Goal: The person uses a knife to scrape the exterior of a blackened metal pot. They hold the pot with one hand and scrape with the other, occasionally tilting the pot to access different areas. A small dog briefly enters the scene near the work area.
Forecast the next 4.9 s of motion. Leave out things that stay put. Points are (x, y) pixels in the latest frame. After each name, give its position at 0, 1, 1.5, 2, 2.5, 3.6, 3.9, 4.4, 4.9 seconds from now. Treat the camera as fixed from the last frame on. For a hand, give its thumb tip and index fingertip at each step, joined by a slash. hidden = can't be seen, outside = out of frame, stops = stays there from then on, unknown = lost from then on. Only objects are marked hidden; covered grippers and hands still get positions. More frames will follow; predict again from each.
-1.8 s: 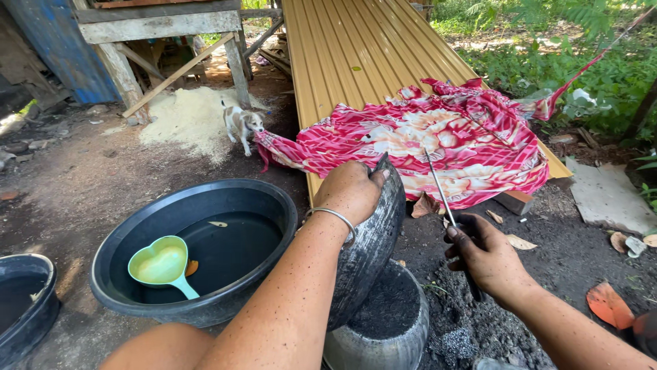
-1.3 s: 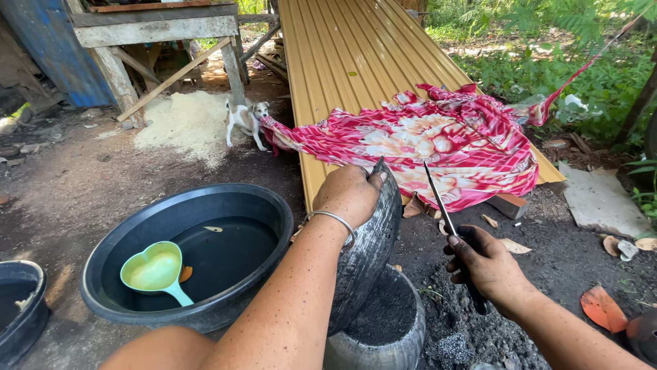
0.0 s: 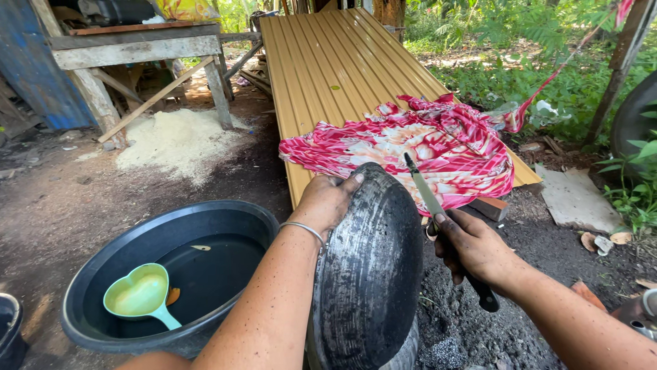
blackened metal pan: (368, 269) (391, 260) (408, 257) (417, 254) (418, 255) (418, 253) stops
black-handled knife: (446, 226) (454, 240) (469, 238) (479, 229) (454, 230) (461, 228) (462, 228) (461, 221) (470, 221)
left hand: (361, 175)/(359, 184) (382, 173)/(354, 181) (406, 171)/(376, 171) (418, 168)/(386, 172) (419, 166)/(387, 173) (398, 157)/(383, 169) (397, 158)/(381, 169) (394, 159)/(382, 167) (389, 161)/(384, 164)
right hand: (438, 214)/(433, 235) (443, 219)/(442, 242) (459, 216)/(457, 239) (472, 205)/(469, 232) (448, 202)/(448, 227) (452, 206)/(455, 218) (449, 207)/(451, 216) (450, 196)/(455, 212) (455, 198)/(463, 215)

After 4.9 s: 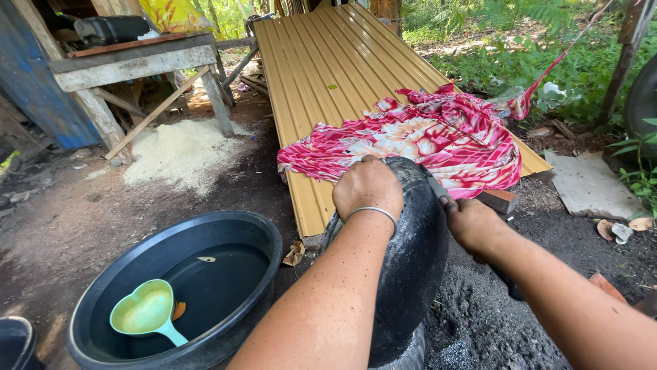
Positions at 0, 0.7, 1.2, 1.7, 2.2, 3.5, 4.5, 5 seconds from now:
black-handled knife: (462, 222) (460, 224) (456, 223) (447, 229) (450, 226) (464, 231) (469, 237) (469, 238)
left hand: (372, 169)/(368, 171) (373, 169)/(365, 169) (373, 167)/(365, 168) (375, 168)/(366, 169) (378, 167)/(370, 168) (379, 169)/(370, 167) (391, 171)/(381, 169) (394, 167)/(379, 169)
right hand: (444, 200)/(455, 216) (444, 200)/(452, 220) (442, 200)/(451, 214) (427, 198)/(436, 207) (435, 199)/(442, 208) (448, 207)/(452, 218) (457, 214)/(459, 228) (455, 213)/(454, 232)

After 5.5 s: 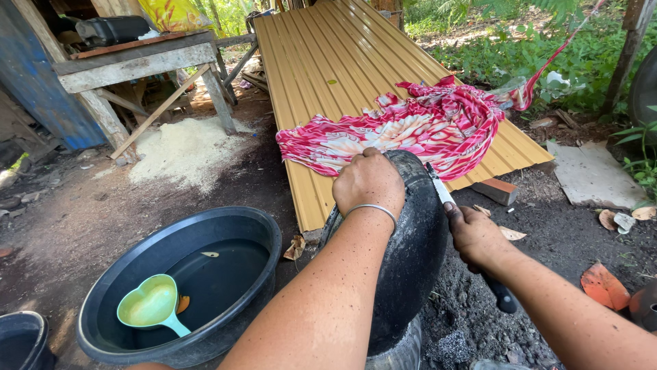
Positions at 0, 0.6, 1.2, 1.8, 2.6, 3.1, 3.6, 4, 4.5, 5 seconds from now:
blackened metal pan: (410, 253) (409, 253) (400, 255) (396, 254) (391, 255) stops
black-handled knife: (462, 228) (465, 223) (451, 237) (445, 231) (451, 239) (456, 247) (446, 247) (447, 243) (444, 238) (422, 228)
left hand: (383, 159)/(369, 163) (383, 160)/(367, 165) (373, 158)/(360, 165) (376, 162)/(357, 167) (374, 164)/(350, 174) (373, 163)/(349, 175) (374, 163)/(348, 172) stops
right hand: (448, 205)/(450, 220) (446, 199)/(451, 209) (431, 207)/(437, 213) (436, 206)/(437, 229) (441, 212)/(443, 237) (442, 225)/(438, 241) (431, 215)/(435, 229) (433, 215)/(438, 222) (424, 209)/(429, 221) (417, 212)/(425, 222)

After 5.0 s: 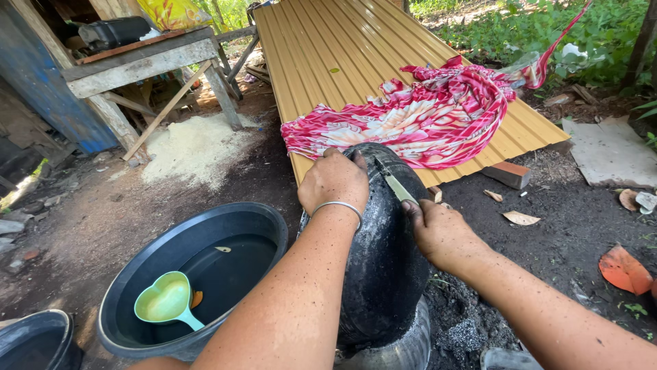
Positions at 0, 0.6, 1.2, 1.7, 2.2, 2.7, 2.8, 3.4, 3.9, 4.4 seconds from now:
black-handled knife: (421, 218) (464, 234) (467, 238) (465, 238) (463, 239) (462, 239) (461, 238) (456, 231) (447, 224) (429, 221)
left hand: (361, 153)/(336, 165) (369, 154)/(342, 165) (371, 155)/(344, 166) (372, 154)/(344, 164) (373, 155)/(344, 165) (373, 155)/(344, 164) (373, 156)/(344, 164) (373, 157)/(342, 163) (376, 152)/(346, 158) (367, 154)/(341, 162)
right hand: (415, 201)/(424, 211) (443, 200)/(445, 227) (452, 212)/(454, 236) (451, 213)/(451, 236) (451, 214)/(447, 235) (449, 214)/(449, 236) (448, 214)/(450, 236) (441, 206)/(440, 227) (432, 197)/(436, 212) (418, 205)/(424, 206)

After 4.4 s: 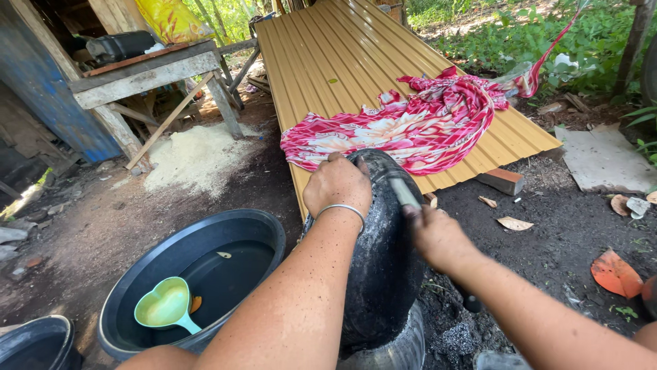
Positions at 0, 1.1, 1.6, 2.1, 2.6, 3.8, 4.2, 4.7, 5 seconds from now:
blackened metal pan: (383, 251) (384, 249) (361, 263) (342, 232) (332, 186) (356, 191) (351, 188) (359, 162) (360, 162)
black-handled knife: (423, 226) (444, 227) (440, 244) (470, 230) (415, 224) (431, 227) (412, 234) (387, 200) (381, 190)
left hand: (362, 161)/(337, 169) (368, 162)/(345, 167) (323, 184)/(314, 213) (266, 182)/(277, 202) (277, 196)/(298, 204) (295, 203)/(310, 207) (290, 185)/(309, 183) (283, 205)/(306, 207) (276, 207)/(298, 207)
right hand: (412, 210)/(418, 211) (428, 207)/(432, 222) (421, 224)/(426, 245) (463, 211)/(459, 226) (400, 203)/(405, 220) (411, 220)/(416, 226) (395, 234)/(396, 234) (371, 199)/(376, 200) (363, 188)/(369, 191)

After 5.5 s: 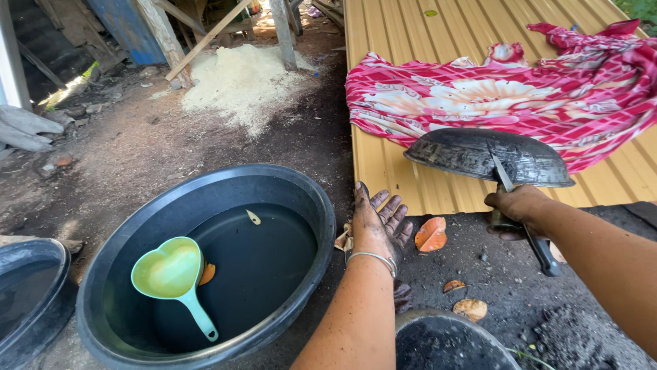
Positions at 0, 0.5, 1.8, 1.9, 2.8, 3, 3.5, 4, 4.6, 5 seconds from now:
blackened metal pan: (489, 157) (495, 183) (512, 231) (509, 239) (525, 288) (525, 277) (542, 259) (505, 318) (508, 361) outside
black-handled knife: (520, 209) (535, 240) (575, 309) (583, 319) outside outside outside outside outside outside
left hand: (356, 184)/(387, 190) (362, 182)/(395, 189) (360, 183)/(392, 190) (359, 183)/(390, 191) (399, 247)/(400, 274) (419, 256)/(418, 274) (465, 289)/(444, 256) (422, 193)/(431, 213) (493, 164)/(462, 194) (574, 201)/(505, 223)
right hand: (485, 199)/(492, 209) (496, 225)/(501, 237) (525, 281)/(532, 298) (527, 294)/(535, 311) (552, 359)/(563, 362) (554, 361)/(565, 362) outside outside outside outside

